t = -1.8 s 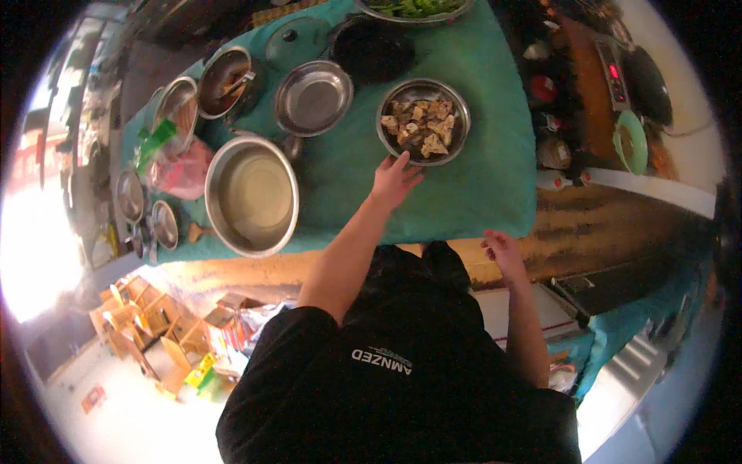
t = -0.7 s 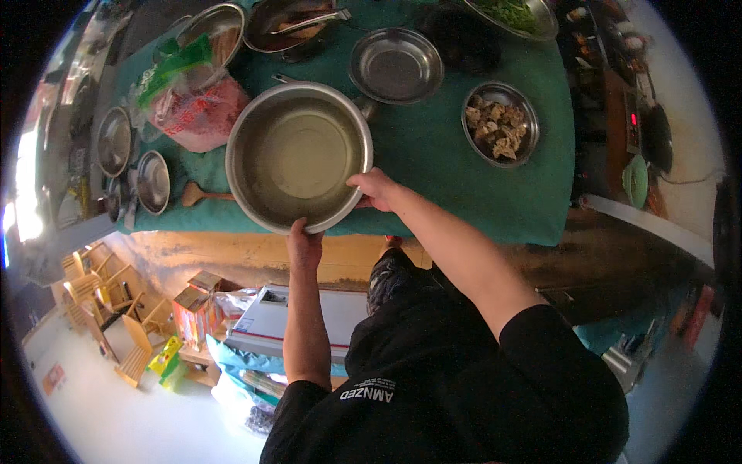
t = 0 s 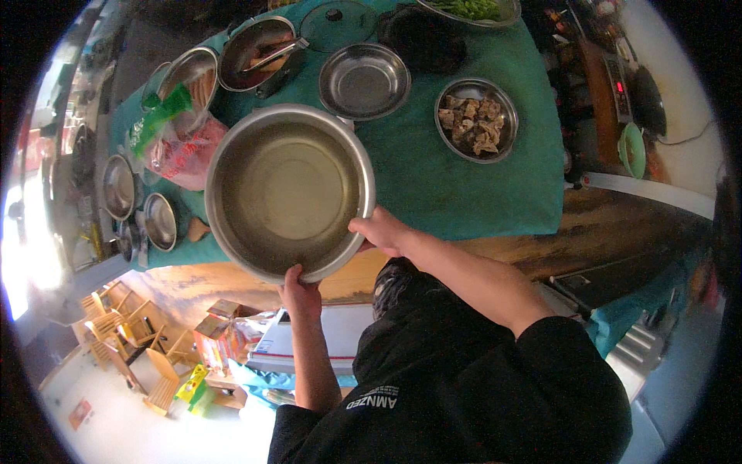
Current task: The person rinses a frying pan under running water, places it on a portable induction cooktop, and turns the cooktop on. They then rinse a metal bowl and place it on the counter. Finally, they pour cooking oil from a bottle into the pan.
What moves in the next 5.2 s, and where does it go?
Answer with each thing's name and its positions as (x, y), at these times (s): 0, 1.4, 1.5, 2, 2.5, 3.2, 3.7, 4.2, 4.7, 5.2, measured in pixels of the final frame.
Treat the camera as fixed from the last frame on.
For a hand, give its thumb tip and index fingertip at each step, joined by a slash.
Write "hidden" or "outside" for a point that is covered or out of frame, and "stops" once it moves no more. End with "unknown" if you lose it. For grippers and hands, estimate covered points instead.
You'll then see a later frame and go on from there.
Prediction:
large stainless steel basin: (290, 193) (616, 183) (617, 178) (635, 139) (621, 68) outside hidden hidden hidden hidden
left hand: (298, 267)/(289, 254) (555, 155)/(544, 153) (561, 153)/(550, 153) (589, 113)/(578, 110) (573, 43)/(562, 36) outside outside unknown
right hand: (348, 226)/(343, 223) (597, 234)/(591, 226) (600, 229)/(594, 222) (628, 178)/(619, 172) (622, 117)/(613, 112) (590, 7)/(584, 6) outside outside outside outside

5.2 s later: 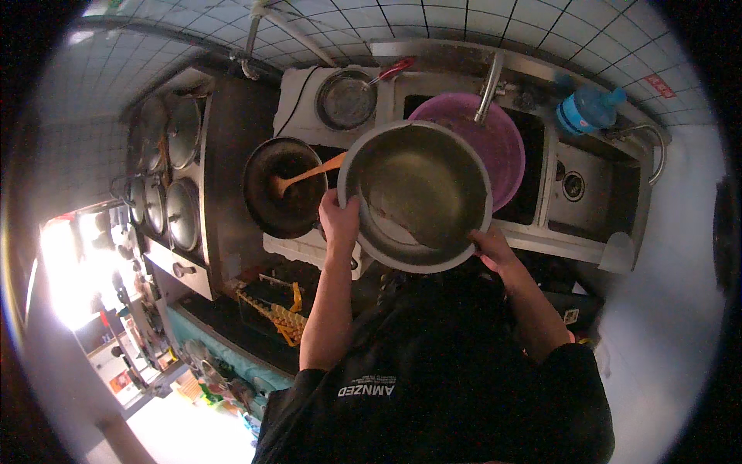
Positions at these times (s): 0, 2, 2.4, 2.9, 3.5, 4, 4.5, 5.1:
large stainless steel basin: (415, 196) (435, 159) (435, 167) (438, 166) (445, 166) (450, 158) (452, 167) (436, 154)
dark scouring pad: (527, 99) (527, 99) (529, 97) (531, 94) (441, 134) (419, 120) (419, 130) (456, 129)
left hand: (356, 197)/(347, 194) (379, 185)/(379, 188) (383, 202)/(383, 198) (390, 198)/(389, 195) (400, 199)/(399, 198) (399, 192)/(399, 189) (400, 192)/(400, 192) (389, 187)/(390, 186)
right hand: (469, 232)/(466, 223) (498, 187)/(500, 173) (501, 96)/(503, 94) (524, 106)/(523, 92) (441, 128)/(448, 123) (416, 131)/(415, 112) (422, 146)/(423, 127) (457, 137)/(466, 129)

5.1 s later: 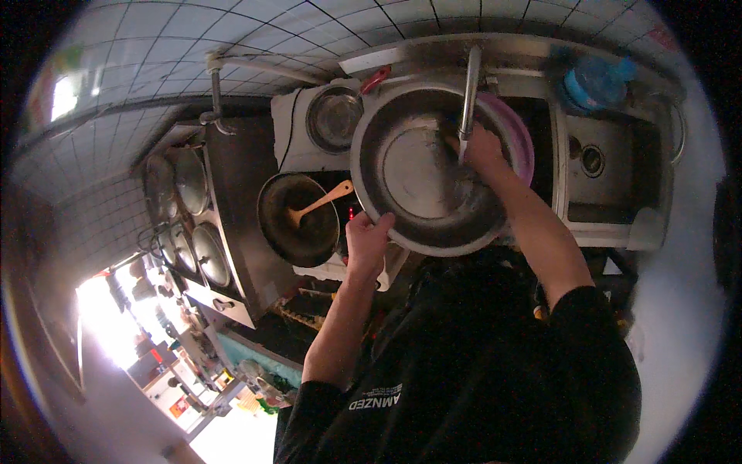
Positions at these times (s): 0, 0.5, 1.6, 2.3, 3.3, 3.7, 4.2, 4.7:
large stainless steel basin: (434, 169) (432, 173) (428, 170) (434, 177) (445, 188) (446, 197) (405, 209) (426, 212)
dark scouring pad: (452, 132) (436, 218) (543, 82) (529, 76) (529, 76) (529, 76) hidden hidden
left hand: (390, 215)/(392, 212) (386, 208)/(387, 209) (383, 213)/(385, 210) (390, 217)/(391, 213) (468, 156)/(447, 163) (459, 168)/(439, 173) (359, 261)/(356, 266) (349, 334)/(357, 318)
right hand: (456, 140)/(464, 128) (437, 232)/(431, 209) (533, 80)/(545, 79) (497, 123)/(500, 110) (466, 220)/(458, 208) (469, 232)/(457, 216) (476, 219)/(479, 193) (493, 250)/(490, 236)

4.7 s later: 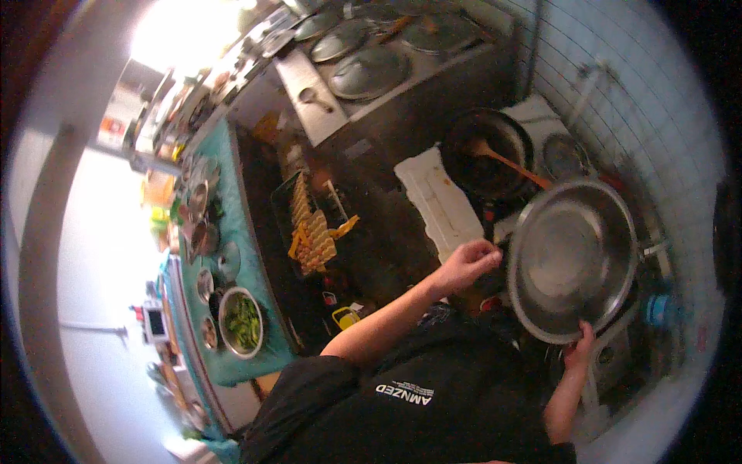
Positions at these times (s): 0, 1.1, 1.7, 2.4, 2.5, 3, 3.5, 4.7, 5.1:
large stainless steel basin: (573, 260) (360, 251) (296, 250) (277, 324) (273, 342) (274, 406) (241, 408) (185, 281) (190, 263)
left hand: (497, 256)/(500, 254) (380, 378)/(382, 382) (360, 374)/(365, 374) (376, 391)/(384, 392) (371, 394)/(379, 394) (331, 424)/(336, 421) (320, 442)/(326, 443) (274, 432)/(278, 434) (273, 432)/(277, 434)
right hand: (583, 320)/(580, 314) (422, 251)/(425, 256) (348, 245)/(351, 246) (303, 285)/(309, 283) (294, 303)/(302, 300) (283, 375)/(288, 371) (253, 385)/(256, 383) (194, 277)/(197, 280) (198, 260)/(201, 262)

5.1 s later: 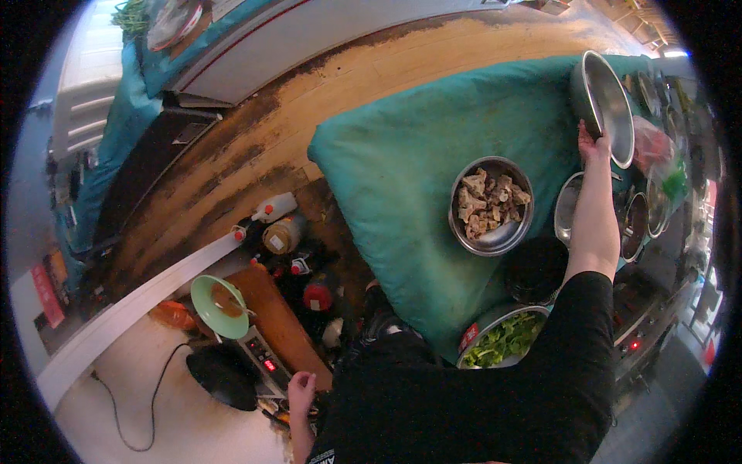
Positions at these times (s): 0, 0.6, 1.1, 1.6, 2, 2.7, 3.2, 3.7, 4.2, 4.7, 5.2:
left hand: (314, 375)/(311, 377) (320, 378)/(317, 377) (304, 406)/(302, 401) (274, 414)/(280, 409) (280, 399)/(289, 399) (282, 399)/(291, 396) (282, 403)/(290, 400) (285, 404)/(293, 398) (369, 420)/(377, 418) (451, 404)/(454, 403) (463, 407)/(465, 405)
right hand: (600, 126)/(590, 118) (535, 131)/(535, 144) (360, 297)/(352, 291) (383, 324)/(381, 316) (398, 323)/(399, 314) (404, 291)/(405, 288) (408, 296)/(409, 294) (388, 318)/(393, 311) (360, 292)/(368, 289) (342, 313)/(342, 314) (348, 369)/(348, 367)

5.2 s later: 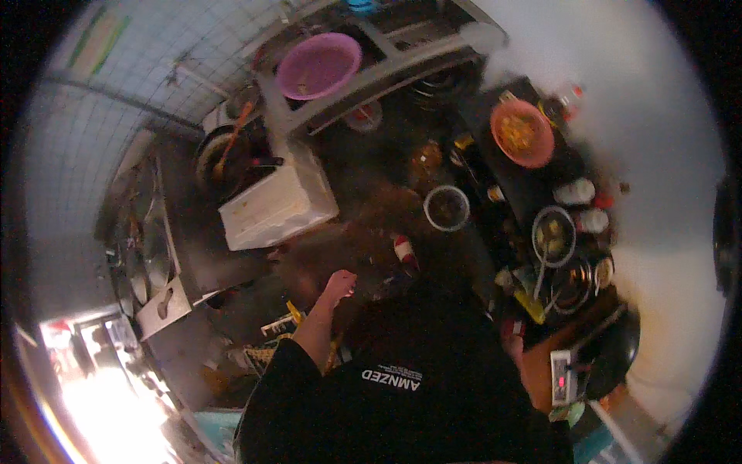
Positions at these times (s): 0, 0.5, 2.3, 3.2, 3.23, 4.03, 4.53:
left hand: (355, 277)/(354, 284) (335, 287)/(333, 287) (381, 262)/(389, 264) (429, 275)/(432, 271) (429, 277)/(432, 273) (469, 260)/(470, 257) (379, 341)/(390, 325)
right hand: (503, 334)/(502, 332) (359, 109)/(363, 101) (205, 5)/(208, 5) (304, 202)/(302, 205) (307, 209)/(306, 212) (296, 287)/(298, 288) (262, 286)/(265, 288)

